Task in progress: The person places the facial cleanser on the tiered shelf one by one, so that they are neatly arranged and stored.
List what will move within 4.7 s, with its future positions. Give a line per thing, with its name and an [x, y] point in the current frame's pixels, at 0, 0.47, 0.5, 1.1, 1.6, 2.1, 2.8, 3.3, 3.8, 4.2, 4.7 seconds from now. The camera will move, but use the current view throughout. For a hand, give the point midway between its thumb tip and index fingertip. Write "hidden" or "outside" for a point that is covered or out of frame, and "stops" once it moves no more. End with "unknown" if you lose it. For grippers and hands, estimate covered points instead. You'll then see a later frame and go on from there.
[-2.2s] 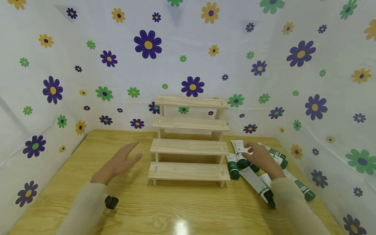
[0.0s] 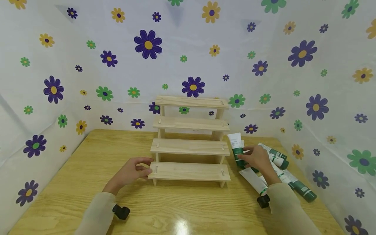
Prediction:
small white and green cleanser tube: [237, 149] [239, 138] [239, 136] [233, 122] [227, 112] [219, 102] [200, 90] [192, 86] [185, 85] [178, 86] [172, 87]
right hand: [240, 152] [241, 140] [241, 140] [235, 126] [230, 116] [221, 106] [203, 94] [195, 90] [188, 89] [181, 90] [176, 91]

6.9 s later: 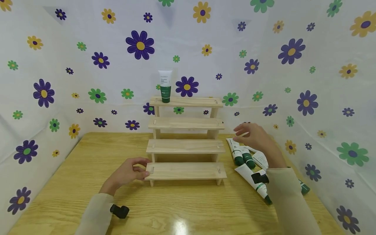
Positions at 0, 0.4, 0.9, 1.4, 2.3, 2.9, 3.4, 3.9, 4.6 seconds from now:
large white cleanser tube with green cap: [252, 181] [252, 181] [252, 181] [252, 181] [251, 181] [250, 180] [251, 171] [245, 155] [239, 133]
right hand: [232, 135] [240, 152] [247, 165] [252, 169] [250, 177] [253, 179] [251, 169] [246, 155] [240, 133]

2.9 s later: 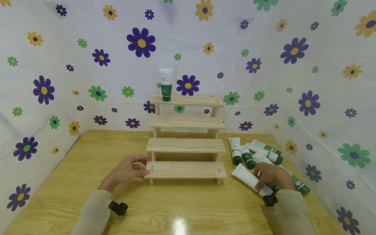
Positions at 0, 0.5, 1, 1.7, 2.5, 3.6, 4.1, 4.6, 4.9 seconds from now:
large white cleanser tube with green cap: [251, 181] [252, 171] [247, 155] [241, 133] [225, 105] [206, 83] [197, 82] [191, 83] [191, 82]
right hand: [254, 179] [251, 169] [246, 155] [240, 132] [226, 105] [208, 85] [199, 83] [193, 84] [193, 84]

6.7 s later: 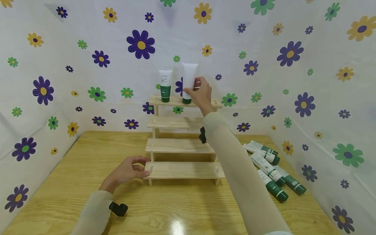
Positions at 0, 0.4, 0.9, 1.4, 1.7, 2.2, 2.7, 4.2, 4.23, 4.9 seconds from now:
right hand: [190, 85] [190, 86] [190, 86] [196, 89] [207, 92] [224, 99] [234, 115] [247, 153] stops

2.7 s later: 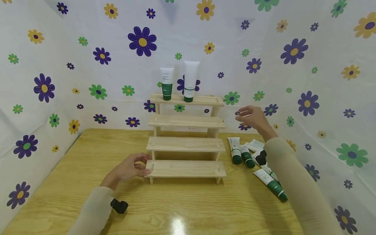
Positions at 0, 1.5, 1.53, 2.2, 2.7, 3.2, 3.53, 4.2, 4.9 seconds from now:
small white and green cleanser tube: [247, 157] [247, 157] [247, 157] [246, 157] [246, 156] [246, 156] [247, 156] [248, 146] [245, 118]
right hand: [236, 114] [248, 152] [248, 152] [247, 153] [247, 155] [247, 155] [248, 155] [248, 145] [245, 118]

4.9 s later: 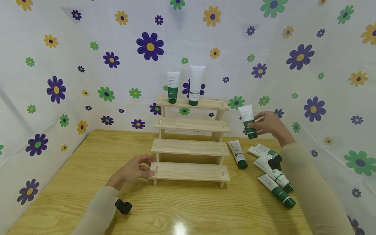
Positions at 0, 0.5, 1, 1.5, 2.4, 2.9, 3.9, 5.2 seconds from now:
small white and green cleanser tube: [249, 122] [242, 105] [235, 94] [227, 92] [219, 91] stops
right hand: [250, 122] [244, 105] [237, 96] [230, 93] [221, 92] [220, 93] [220, 93] [242, 123]

